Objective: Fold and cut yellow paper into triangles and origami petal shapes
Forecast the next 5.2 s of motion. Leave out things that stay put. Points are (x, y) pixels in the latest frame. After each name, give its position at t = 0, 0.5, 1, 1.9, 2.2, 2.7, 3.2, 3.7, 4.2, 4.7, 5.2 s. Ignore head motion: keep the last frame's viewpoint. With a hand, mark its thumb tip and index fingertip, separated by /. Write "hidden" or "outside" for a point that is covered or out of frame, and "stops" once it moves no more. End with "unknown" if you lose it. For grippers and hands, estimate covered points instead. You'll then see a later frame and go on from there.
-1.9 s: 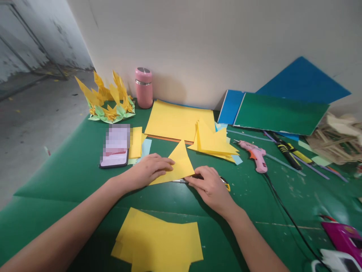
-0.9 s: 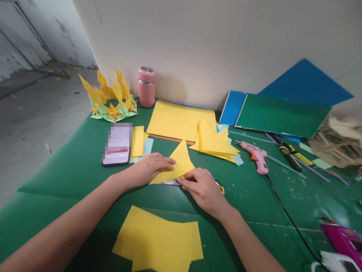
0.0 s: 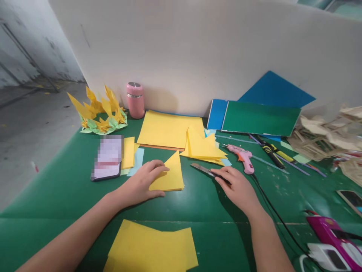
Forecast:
yellow square origami sheet: (170, 176) (169, 174) (170, 175) (172, 177) (171, 179) (176, 180) (163, 167) (167, 172) (167, 173) (169, 189) (169, 188)
yellow and black utility knife: (217, 177) (224, 181) (224, 181) (224, 181) (224, 181) (224, 179) (231, 165) (237, 168) (240, 176) stops
left hand: (164, 192)/(169, 172) (164, 186)/(166, 167) (164, 189)/(170, 171) (157, 242)/(159, 251) (169, 244)/(165, 232) (156, 181)/(166, 172) (155, 175)/(150, 159) (156, 176)/(151, 161) (162, 177)/(158, 168) (159, 168)/(162, 170) (157, 159)/(161, 157)
right hand: (216, 176)/(210, 171) (181, 189)/(178, 177) (181, 176)/(179, 177) (190, 171)/(185, 171) (189, 174)/(185, 173) (201, 175)/(198, 168) (228, 166)/(229, 166) (230, 162)/(229, 163) (191, 177)/(182, 179) (188, 195)/(188, 195) (190, 187)/(192, 190)

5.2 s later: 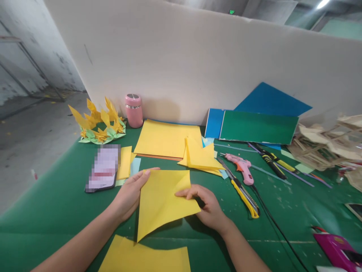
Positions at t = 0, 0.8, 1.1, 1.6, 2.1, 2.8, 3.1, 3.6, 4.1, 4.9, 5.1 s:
yellow square origami sheet: (165, 201) (172, 206) (173, 207) (172, 207) (170, 199) (174, 189) (173, 191) (172, 186) (177, 188) (172, 195) (172, 195)
left hand: (153, 171)/(158, 168) (155, 187)/(163, 188) (158, 187)/(163, 186) (157, 187)/(161, 188) (160, 189)/(164, 183) (161, 193)/(169, 194) (167, 196)/(168, 198) (164, 190)/(161, 190) (167, 191)/(164, 181) (164, 192)/(159, 190) (163, 193)/(161, 192)
right hand: (185, 201)/(188, 204) (185, 201)/(184, 198) (183, 210)/(177, 209) (185, 212)/(178, 209) (185, 202)/(184, 205) (186, 193)/(184, 195) (182, 192)/(184, 194) (177, 198)/(175, 179) (180, 183)/(177, 180) (177, 184)/(175, 181) (177, 185)/(176, 182)

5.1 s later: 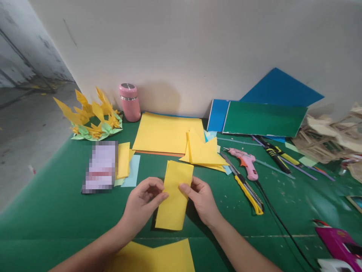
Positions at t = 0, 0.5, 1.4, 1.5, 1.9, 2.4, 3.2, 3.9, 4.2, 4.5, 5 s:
yellow square origami sheet: (174, 195) (175, 197) (175, 202) (175, 201) (167, 191) stops
left hand: (165, 193)/(162, 192) (166, 190)/(168, 189) (167, 196)/(173, 187) (167, 196)/(173, 187) (159, 185)/(164, 180) (158, 187)/(164, 185) (160, 187)/(166, 185) (162, 206)/(168, 184) stops
right hand: (180, 185)/(178, 181) (179, 185)/(178, 181) (183, 179)/(179, 177) (182, 179)/(178, 178) (178, 188)/(175, 179) (171, 197)/(160, 190) (171, 198)/(161, 190) (170, 199)/(164, 196) (170, 211)/(167, 214) (176, 193)/(170, 195) (183, 181)/(174, 177)

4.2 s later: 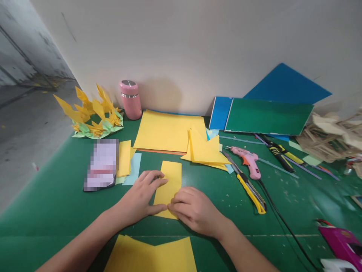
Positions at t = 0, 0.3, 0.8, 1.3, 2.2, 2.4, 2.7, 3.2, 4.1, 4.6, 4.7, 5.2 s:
yellow square origami sheet: (169, 190) (168, 189) (169, 190) (169, 190) (163, 195) (165, 204) (162, 210) (163, 198) stops
left hand: (163, 203)/(168, 183) (162, 203)/(168, 184) (161, 202)/(167, 183) (161, 201)/(167, 182) (164, 199)/(165, 181) (159, 180)/(160, 182) (156, 178)/(160, 179) (163, 181)/(164, 186) (165, 181)/(161, 182) (164, 180)/(160, 184) (164, 180)/(160, 184) (163, 177)/(157, 185)
right hand: (171, 210)/(168, 212) (178, 191)/(171, 193) (184, 180)/(175, 176) (184, 219)/(176, 228) (171, 187)/(169, 181) (173, 188)/(164, 192) (171, 196)/(164, 199) (174, 190)/(180, 198) (175, 184)/(178, 188) stops

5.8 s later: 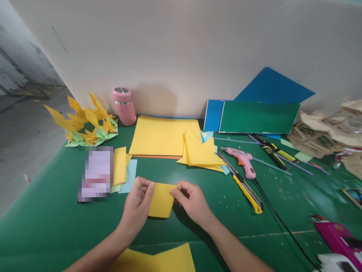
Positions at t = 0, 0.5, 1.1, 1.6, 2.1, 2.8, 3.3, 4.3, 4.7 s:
yellow square origami sheet: (161, 200) (162, 199) (158, 193) (157, 192) (158, 192) (157, 195) (166, 187) (167, 191) (172, 205)
left hand: (158, 181)/(152, 189) (156, 181)/(150, 187) (150, 177)/(145, 183) (146, 177)/(143, 182) (150, 177)/(144, 181) (149, 191)/(147, 179) (158, 193)/(147, 178) (144, 189)/(147, 173) (166, 215)/(179, 204)
right hand: (169, 189)/(178, 198) (168, 193)/(179, 203) (162, 198)/(174, 209) (163, 197)/(174, 210) (165, 199)/(171, 182) (165, 213)/(166, 184) (182, 188)/(173, 180) (186, 181)/(185, 176) (186, 184)/(183, 175)

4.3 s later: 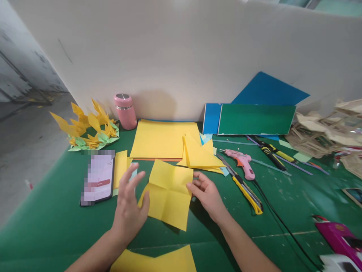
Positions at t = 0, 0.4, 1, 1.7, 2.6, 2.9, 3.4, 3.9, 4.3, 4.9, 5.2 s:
yellow square origami sheet: (168, 193) (173, 207) (172, 210) (170, 209) stops
left hand: (146, 191)/(149, 176) (167, 217)/(180, 206) (172, 221)/(174, 195) (170, 216)/(172, 188) (169, 216)/(170, 190) (169, 216)/(170, 191) (169, 216)/(169, 191) (169, 216)/(169, 191) (168, 216)/(169, 188) (169, 216)/(168, 190) (169, 216)/(167, 193)
right hand: (186, 182)/(186, 178) (187, 187)/(183, 177) (184, 183)/(177, 184) (177, 198)/(168, 199) (178, 202)/(167, 201) stops

